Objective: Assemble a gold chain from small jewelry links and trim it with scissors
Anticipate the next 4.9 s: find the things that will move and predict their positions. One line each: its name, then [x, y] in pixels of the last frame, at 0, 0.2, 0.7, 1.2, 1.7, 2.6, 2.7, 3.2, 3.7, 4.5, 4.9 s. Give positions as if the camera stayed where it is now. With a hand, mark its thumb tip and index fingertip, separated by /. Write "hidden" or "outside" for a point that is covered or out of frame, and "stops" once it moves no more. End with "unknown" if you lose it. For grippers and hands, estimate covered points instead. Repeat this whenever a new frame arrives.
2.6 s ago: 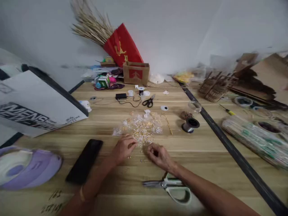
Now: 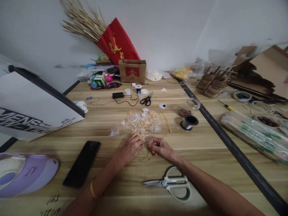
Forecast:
thin beading wire with gold links: [148, 145] [147, 145] [147, 145] [148, 145] [148, 145] [147, 146] [147, 146] [147, 148] [149, 150] stops
left hand: [143, 145]/[142, 149] [142, 144]/[142, 148] [139, 142]/[140, 146] [143, 144]/[142, 147] [132, 138]/[134, 138] [130, 139]/[131, 141] [130, 139]/[131, 141] [137, 139]/[138, 141] [145, 141]/[145, 144] [147, 151]/[148, 155] [147, 151]/[148, 155]
right hand: [148, 147]/[150, 148] [148, 147]/[150, 148] [148, 147]/[150, 148] [148, 148]/[149, 148] [147, 148]/[149, 149] [146, 147]/[150, 149] [147, 147]/[150, 149] [148, 148]/[150, 151] [152, 152]/[152, 155] [152, 154]/[151, 156] [152, 154]/[149, 154]

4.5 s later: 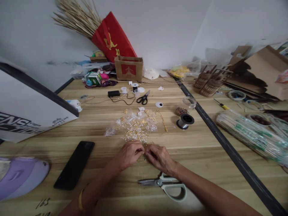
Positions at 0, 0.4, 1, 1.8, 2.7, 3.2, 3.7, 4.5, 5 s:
thin beading wire with gold links: [145, 149] [145, 149] [145, 148] [144, 150] [149, 144] [150, 143] [145, 150] [143, 156] [142, 156]
tiny jewelry link: hidden hidden hidden hidden hidden [146, 132] [139, 151] [139, 157] [139, 157]
left hand: [142, 151]/[143, 155] [142, 150]/[143, 155] [139, 145]/[140, 149] [144, 141]/[144, 145] [146, 135]/[145, 139] [145, 133]/[146, 136] [140, 152]/[138, 153] [140, 159]/[139, 159] [139, 159]/[138, 158]
right hand: [147, 154]/[146, 156] [147, 154]/[144, 154] [147, 153]/[145, 155] [147, 154]/[145, 156] [150, 143]/[151, 145] [150, 143]/[152, 146] [147, 151]/[148, 153] [144, 158]/[145, 160] [143, 161]/[145, 163]

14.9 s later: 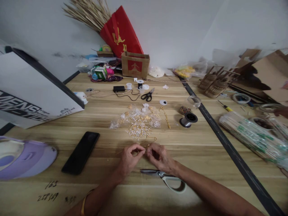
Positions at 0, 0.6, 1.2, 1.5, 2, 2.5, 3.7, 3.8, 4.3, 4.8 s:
right hand: [149, 155]/[149, 157] [148, 154]/[149, 156] [148, 153]/[150, 156] [148, 152]/[149, 154] [147, 154]/[148, 156] [147, 155]/[147, 157] [148, 153]/[147, 151] [146, 156]/[146, 151] stops

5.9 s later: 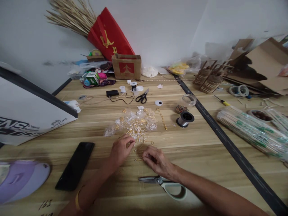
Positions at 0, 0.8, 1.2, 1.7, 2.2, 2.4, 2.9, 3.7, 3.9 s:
tiny jewelry link: hidden hidden hidden hidden hidden hidden [136, 141] [140, 157] [139, 157]
left hand: [134, 142]/[135, 143] [134, 141]/[136, 143] [135, 140]/[136, 143] [137, 140]/[136, 145] [136, 141]/[136, 144] [136, 140]/[136, 144] [134, 141]/[135, 143] [139, 158]/[139, 159] [138, 159]/[139, 159]

